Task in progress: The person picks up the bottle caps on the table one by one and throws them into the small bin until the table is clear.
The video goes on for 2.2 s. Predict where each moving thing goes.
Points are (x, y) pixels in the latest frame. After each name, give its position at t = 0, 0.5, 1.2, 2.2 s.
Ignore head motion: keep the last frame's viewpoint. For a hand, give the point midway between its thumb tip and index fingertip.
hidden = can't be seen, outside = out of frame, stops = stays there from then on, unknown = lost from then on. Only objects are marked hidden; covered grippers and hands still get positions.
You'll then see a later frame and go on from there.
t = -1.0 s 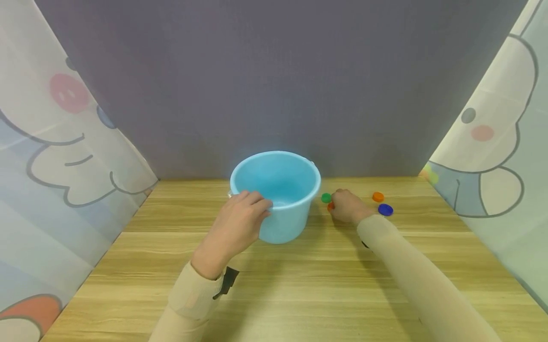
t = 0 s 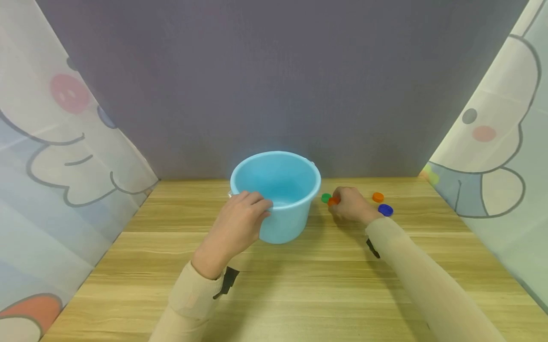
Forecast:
orange bottle cap: (333, 201) (333, 200) (333, 196) (338, 186)
right hand: (334, 205) (334, 203) (334, 198) (340, 187)

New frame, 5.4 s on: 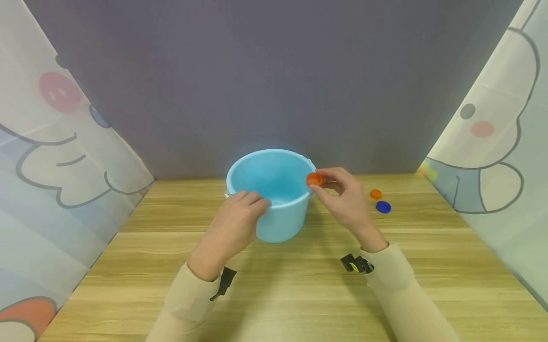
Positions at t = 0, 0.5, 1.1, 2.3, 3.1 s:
right hand: (314, 182) (313, 182) (318, 180) (329, 177) (354, 170)

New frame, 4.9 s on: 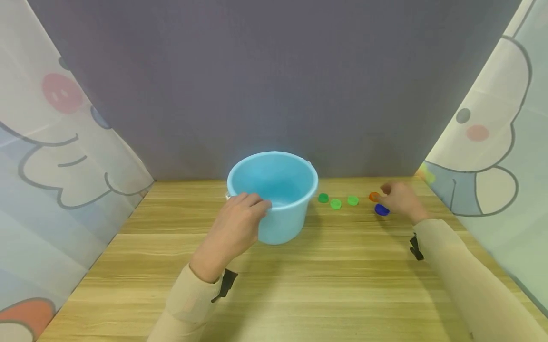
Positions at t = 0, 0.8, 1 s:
right hand: (383, 194) (389, 206) (389, 209)

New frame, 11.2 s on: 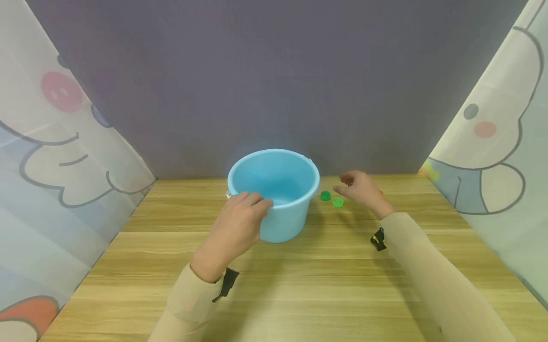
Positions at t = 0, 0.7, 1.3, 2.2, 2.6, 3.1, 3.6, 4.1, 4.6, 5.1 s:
light green bottle cap: (337, 202) (337, 202) (337, 201) (339, 196) (340, 194) (341, 196) (341, 194) (339, 193) stops
right hand: (340, 183) (341, 197) (341, 203) (341, 199) (342, 196) (343, 197) (343, 195) (342, 193) stops

